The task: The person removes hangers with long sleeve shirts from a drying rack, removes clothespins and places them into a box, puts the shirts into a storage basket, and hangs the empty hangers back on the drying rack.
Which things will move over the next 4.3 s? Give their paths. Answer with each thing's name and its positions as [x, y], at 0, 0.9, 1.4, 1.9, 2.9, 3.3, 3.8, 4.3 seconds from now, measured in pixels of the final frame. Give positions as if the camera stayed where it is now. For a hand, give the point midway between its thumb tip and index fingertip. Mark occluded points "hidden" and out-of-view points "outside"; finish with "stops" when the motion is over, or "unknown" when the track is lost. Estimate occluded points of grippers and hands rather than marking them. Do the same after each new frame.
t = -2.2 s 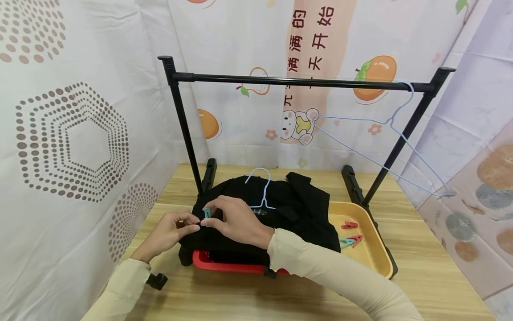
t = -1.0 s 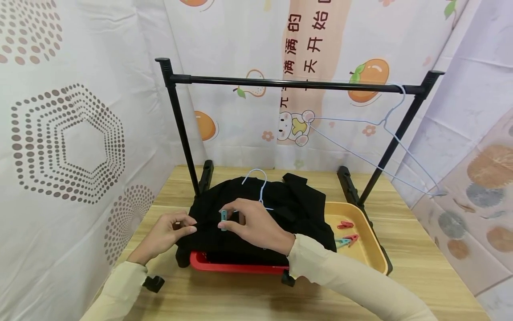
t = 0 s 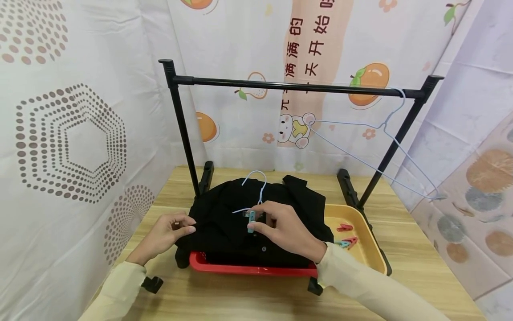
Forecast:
teal clothespin: [251, 220] [287, 226] [305, 225] [321, 224] [345, 231] [348, 239] [351, 252] [350, 259]
black long sleeve shirt: [244, 223] [260, 225] stops
right hand: [247, 224] [285, 227] [304, 226] [322, 221] [343, 228] [345, 243] [347, 257] [339, 235]

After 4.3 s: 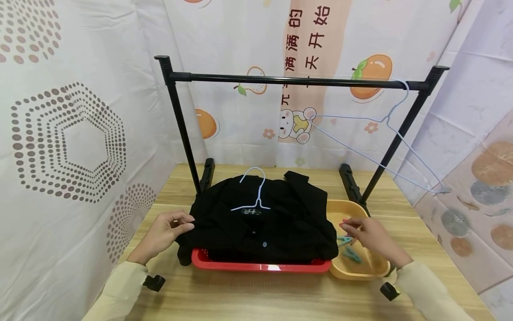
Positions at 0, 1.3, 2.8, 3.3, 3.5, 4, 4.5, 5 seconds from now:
light blue wire hanger: [259, 202] [256, 196] [249, 192] stops
left hand: [190, 226] [189, 223] [220, 205] [226, 201] [228, 200] [222, 197] [212, 193] [216, 195]
right hand: [342, 231] [319, 233] [319, 219] [317, 217] [316, 216] [320, 215] [332, 213] [325, 217]

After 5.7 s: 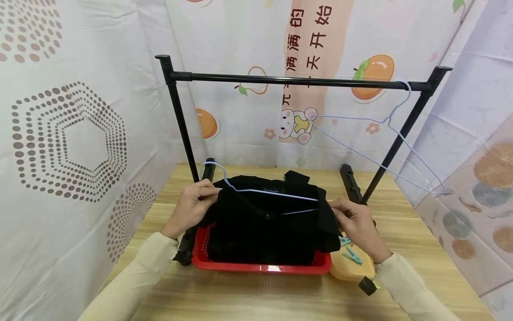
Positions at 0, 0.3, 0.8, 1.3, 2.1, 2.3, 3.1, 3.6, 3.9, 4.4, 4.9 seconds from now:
light blue wire hanger: [252, 193] [253, 195] [254, 194] [255, 196] [256, 204] [256, 205] [270, 204] [286, 201] [292, 200] [292, 201] [300, 200]
left hand: [219, 196] [220, 196] [220, 195] [222, 197] [227, 199] [228, 199] [225, 204] [220, 209] [218, 212] [215, 215] [211, 219]
right hand: [327, 212] [321, 214] [318, 227] [308, 232] [319, 212] [312, 217] [332, 212] [348, 210] [353, 210] [355, 210] [362, 210]

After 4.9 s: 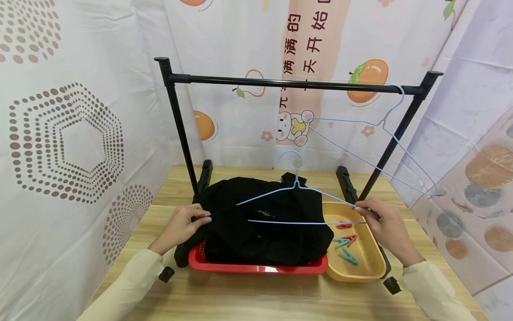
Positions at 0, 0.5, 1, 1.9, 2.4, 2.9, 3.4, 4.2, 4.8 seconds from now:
light blue wire hanger: [297, 202] [304, 197] [308, 193] [316, 184] [322, 178] [336, 161] [366, 139] [361, 143] [368, 143]
left hand: [208, 220] [209, 224] [206, 221] [191, 233] stops
right hand: [357, 211] [365, 210] [369, 209] [375, 205] [380, 200] [396, 188] [416, 173] [409, 175] [411, 177]

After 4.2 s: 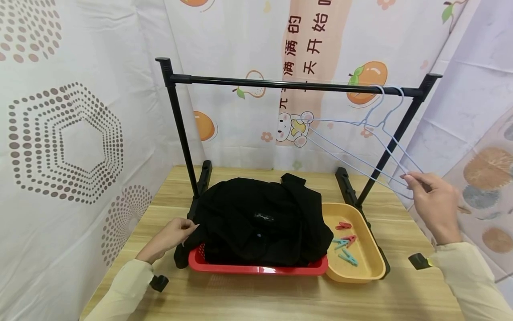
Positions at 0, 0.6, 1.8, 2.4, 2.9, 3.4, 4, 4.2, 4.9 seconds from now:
left hand: [189, 233] [191, 233] [191, 232] [186, 222] [220, 230] unknown
right hand: [408, 176] [410, 178] [323, 235] [325, 237] [295, 221] [289, 249] [309, 202] [309, 194] [311, 195]

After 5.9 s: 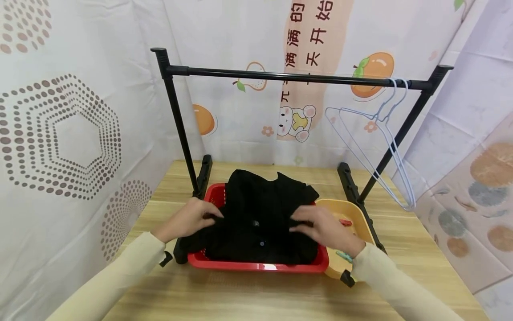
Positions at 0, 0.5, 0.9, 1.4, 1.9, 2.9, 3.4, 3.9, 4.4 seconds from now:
left hand: [216, 221] [217, 245] [222, 239] [220, 187] [224, 185] [214, 190] [205, 251] [210, 256] [211, 253]
right hand: [290, 228] [288, 259] [287, 254] [300, 196] [298, 188] [305, 189] [303, 244] [301, 253] [300, 252]

